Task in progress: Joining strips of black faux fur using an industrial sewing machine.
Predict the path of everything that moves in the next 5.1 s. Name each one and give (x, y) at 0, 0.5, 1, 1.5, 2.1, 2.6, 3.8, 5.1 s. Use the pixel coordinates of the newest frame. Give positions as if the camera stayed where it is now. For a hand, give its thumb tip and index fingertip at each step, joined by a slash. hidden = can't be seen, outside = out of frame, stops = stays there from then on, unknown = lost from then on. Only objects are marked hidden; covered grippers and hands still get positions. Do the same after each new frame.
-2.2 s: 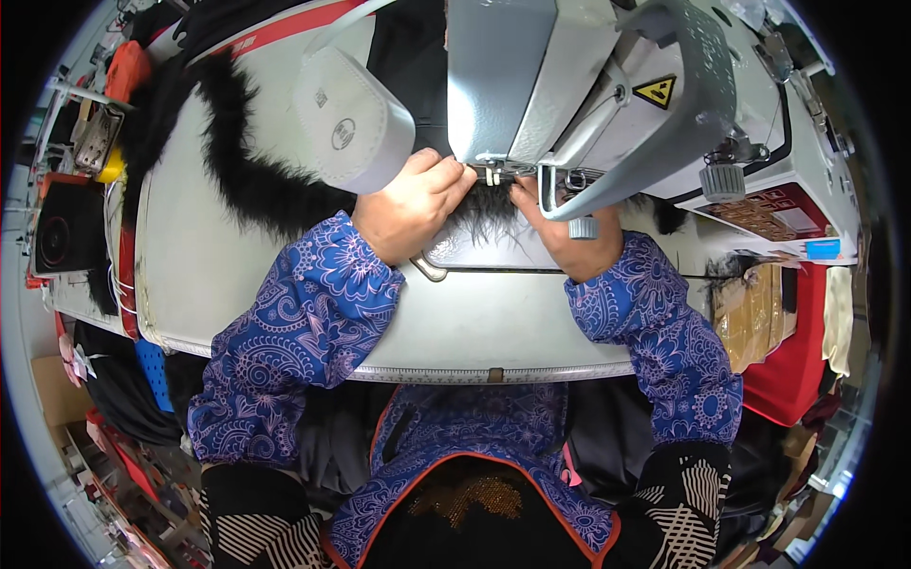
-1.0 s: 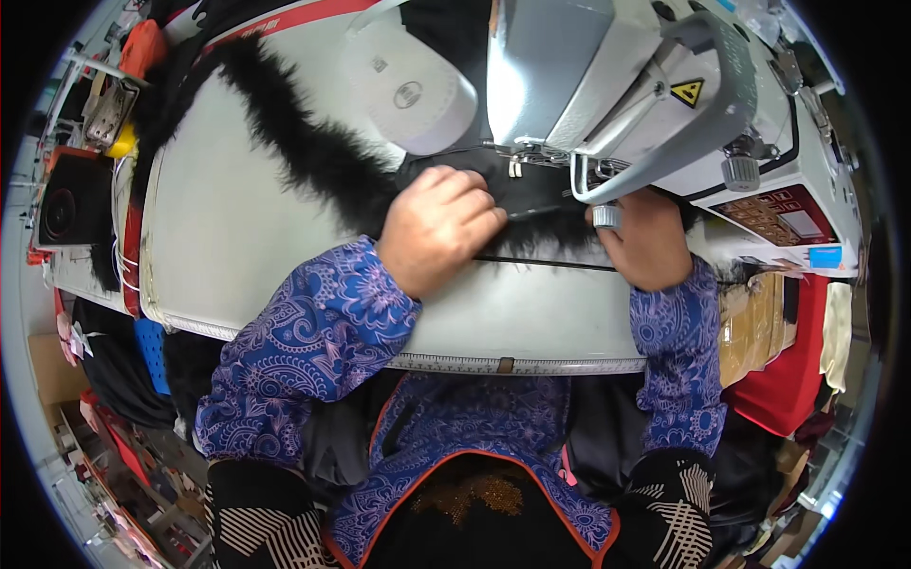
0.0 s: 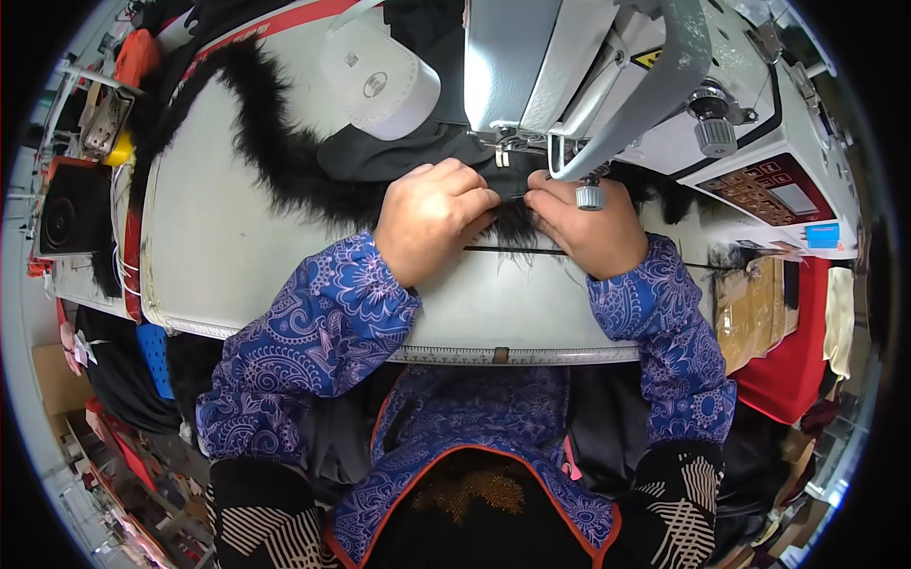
black faux fur strip: (325, 192) (323, 191) (304, 171) (304, 172) (306, 170) (307, 169) (324, 183) (316, 181)
black fabric garment: (434, 142) (437, 139) (451, 88) (447, 75) (450, 64) (452, 87) (432, 127) (428, 124)
left hand: (482, 222)/(493, 200) (469, 210)/(483, 189) (456, 170)/(470, 156) (452, 166)/(468, 153) (469, 159)/(462, 142) (452, 206)/(460, 178) (461, 227)/(486, 196) (463, 214)/(470, 196)
right hand: (539, 216)/(530, 199) (546, 213)/(533, 197) (531, 191)/(524, 177) (523, 178)/(526, 162) (527, 173)/(532, 161) (560, 195)/(559, 180) (525, 218)/(519, 196) (526, 211)/(516, 197)

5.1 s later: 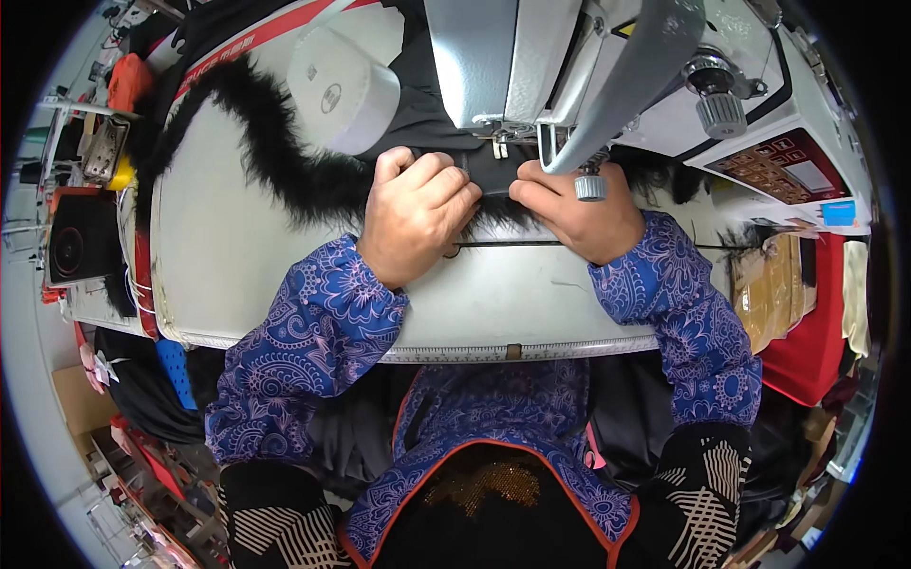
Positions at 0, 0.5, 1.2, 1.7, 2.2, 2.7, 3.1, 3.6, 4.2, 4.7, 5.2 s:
black faux fur strip: (316, 189) (306, 181) (306, 177) (306, 168) (322, 168) (370, 171) (325, 178) (325, 195) (311, 188) (300, 176) (300, 178)
black fabric garment: (424, 121) (422, 78) (431, 73) (427, 80) (440, 106) (440, 126) (427, 112) (445, 133) (449, 130) (442, 81) (444, 72)
left hand: (469, 209)/(474, 191) (476, 164)/(473, 156) (475, 159)/(474, 147) (463, 172)/(464, 158) (468, 188)/(473, 168) (354, 126)/(347, 109) (484, 210)/(484, 181) (464, 217)/(490, 189) (454, 206)/(476, 182) (448, 167)/(470, 149) (451, 160)/(476, 148)
right hand: (533, 201)/(521, 188) (521, 168)/(533, 155) (526, 160)/(538, 150) (543, 176)/(555, 162) (541, 202)/(521, 183) (550, 207)/(515, 193) (552, 214)/(519, 202) (551, 217)/(520, 200) (553, 216)/(519, 198) (525, 174)/(521, 148) (528, 170)/(525, 148)

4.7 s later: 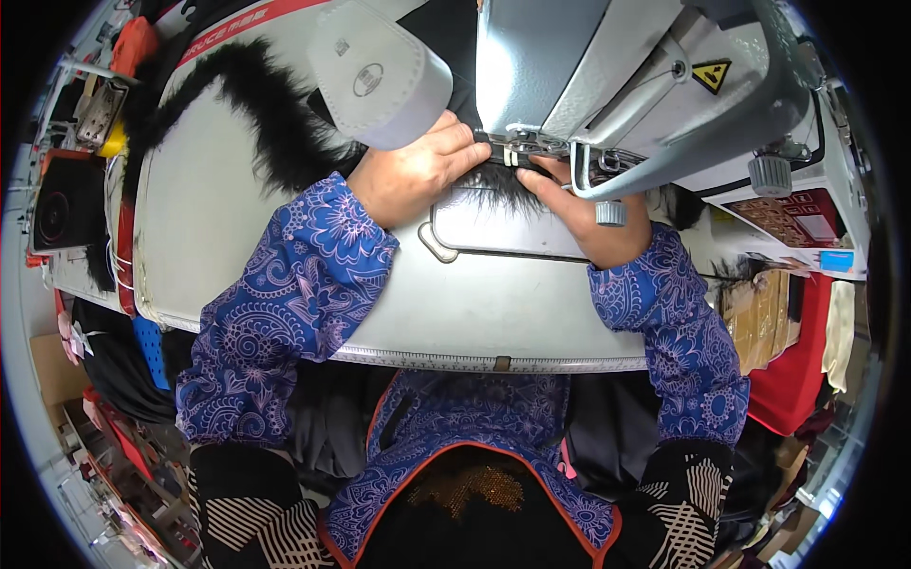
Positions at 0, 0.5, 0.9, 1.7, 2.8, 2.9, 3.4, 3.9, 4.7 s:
black faux fur strip: (299, 161) (299, 163) (300, 163) (317, 164) (321, 167) (319, 168) (318, 168) (315, 158) (318, 159)
black fabric garment: (460, 78) (462, 70) (465, 65) (461, 128) (447, 121) (449, 119) (441, 116) (437, 85) (454, 73)
left hand: (454, 168)/(479, 152) (457, 161)/(485, 151) (456, 162)/(480, 150) (475, 214)/(494, 192) (487, 213)/(502, 196) (489, 210)/(499, 195) (483, 204)/(487, 187) (481, 168)/(482, 154) (489, 172)/(489, 157)
right hand: (532, 184)/(531, 158) (535, 181)/(534, 158) (532, 179)/(535, 155) (560, 231)/(533, 210) (541, 212)/(541, 197) (542, 216)/(540, 197) (547, 216)/(529, 202) (527, 183)/(530, 166) (534, 179)/(538, 161)

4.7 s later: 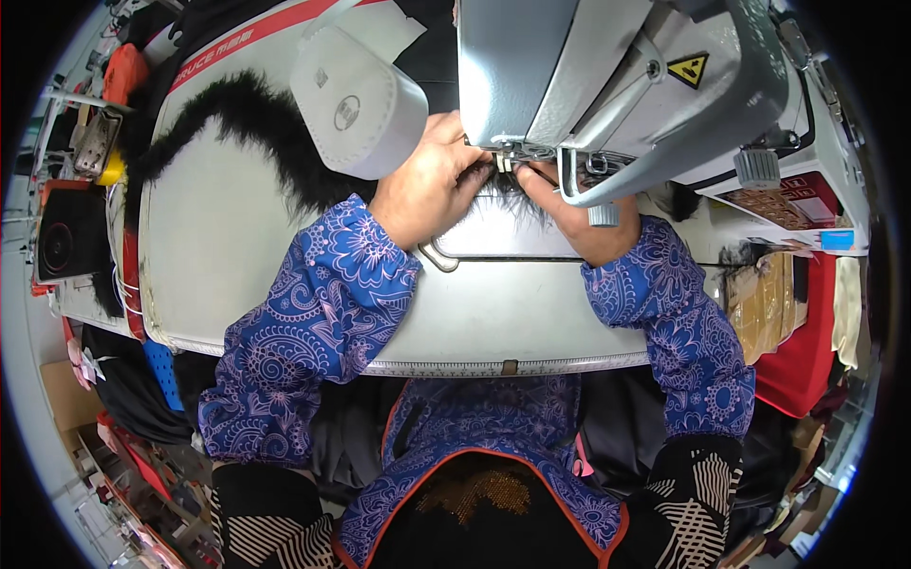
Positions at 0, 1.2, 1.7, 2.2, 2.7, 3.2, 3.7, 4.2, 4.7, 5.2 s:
black faux fur strip: (313, 178) (317, 163) (335, 182) (338, 185) (333, 180) (317, 161) (318, 159) (319, 151) (368, 187) (419, 197)
black fabric garment: (440, 83) (447, 79) (446, 131) (442, 131) (448, 135) (450, 78) (453, 71) (452, 74) (425, 97) (409, 16)
left hand: (482, 178)/(482, 163) (465, 169)/(462, 155) (471, 227)/(493, 201) (476, 221)/(486, 202) (454, 206)/(478, 188) (454, 170)/(471, 157) (456, 172)/(477, 153) (464, 164)/(477, 139) (380, 42)/(374, 19) (446, 57)/(453, 29)
right hand: (527, 181)/(530, 163) (540, 181)/(533, 165) (555, 221)/(538, 205) (548, 208)/(543, 194) (558, 217)/(547, 207) (540, 186)/(532, 173) (542, 187)/(537, 172) (542, 184)/(540, 170) (541, 211)/(519, 192) (526, 221)/(521, 202)

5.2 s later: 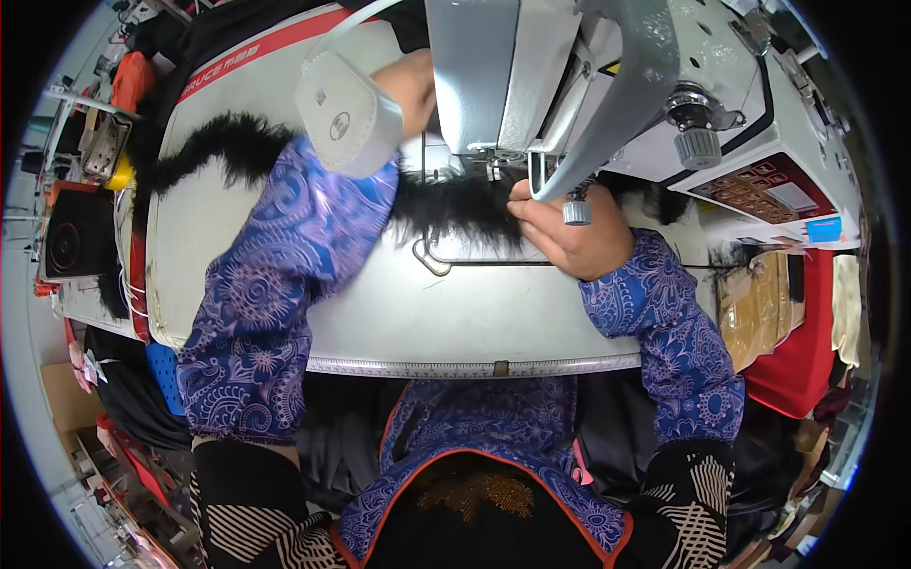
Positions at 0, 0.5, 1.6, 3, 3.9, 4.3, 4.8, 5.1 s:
black faux fur strip: (420, 203) (311, 197) (335, 195) (328, 194) (334, 185) (335, 172) (318, 159) (320, 157)
black fabric garment: (413, 31) (431, 128) (442, 149) (460, 146) (455, 159) (458, 101) (445, 83) (450, 80)
left hand: (448, 70)/(455, 44) (428, 201)/(437, 182) (456, 218)/(463, 203) (457, 226)/(468, 202) (448, 233)/(458, 223) (472, 193)/(476, 184) (460, 185)/(480, 171) (467, 182)/(480, 172)
right hand: (522, 227)/(516, 209) (531, 229)/(511, 217) (513, 242)/(509, 219) (504, 258)/(495, 220) (515, 235)/(503, 222) (541, 206)/(527, 198) (528, 191)/(536, 180) (529, 192)/(539, 180)

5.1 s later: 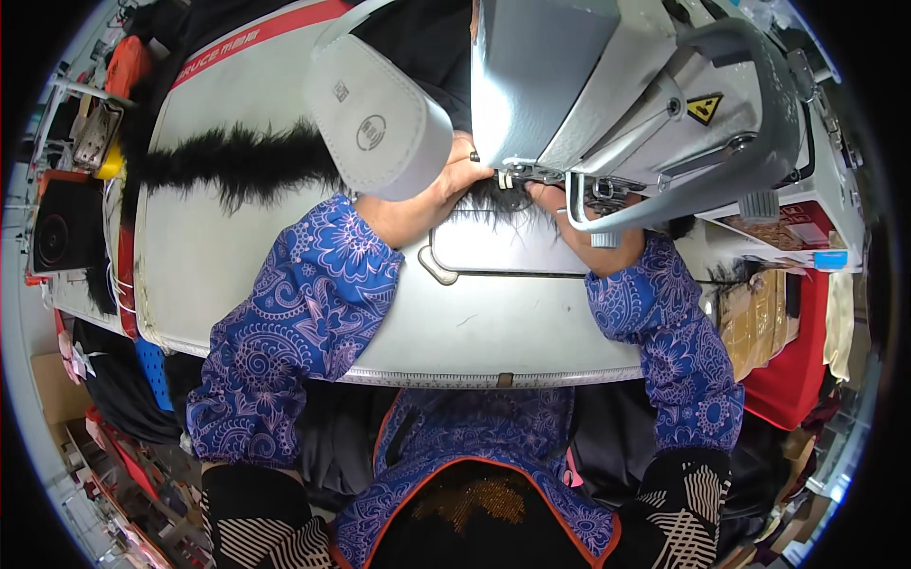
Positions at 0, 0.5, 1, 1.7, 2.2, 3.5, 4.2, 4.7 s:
black faux fur strip: (313, 156) (319, 152) (337, 180) (337, 178) (335, 177) (344, 182) (321, 183) (320, 196)
black fabric garment: (453, 78) (457, 84) (463, 64) (466, 113) (467, 91) (469, 89) (458, 79) (452, 99)
left hand: (467, 186)/(482, 176) (455, 168)/(473, 159) (486, 217)/(497, 199) (471, 215)/(485, 200) (478, 187)/(481, 175) (491, 213)/(501, 200) (480, 209)/(481, 172) (458, 214)/(475, 189)
right hand: (532, 199)/(542, 186) (538, 193)/(539, 181) (563, 221)/(552, 199) (558, 225)/(549, 205) (545, 208)/(531, 195) (576, 197)/(581, 180) (552, 225)/(526, 208) (542, 219)/(528, 206)

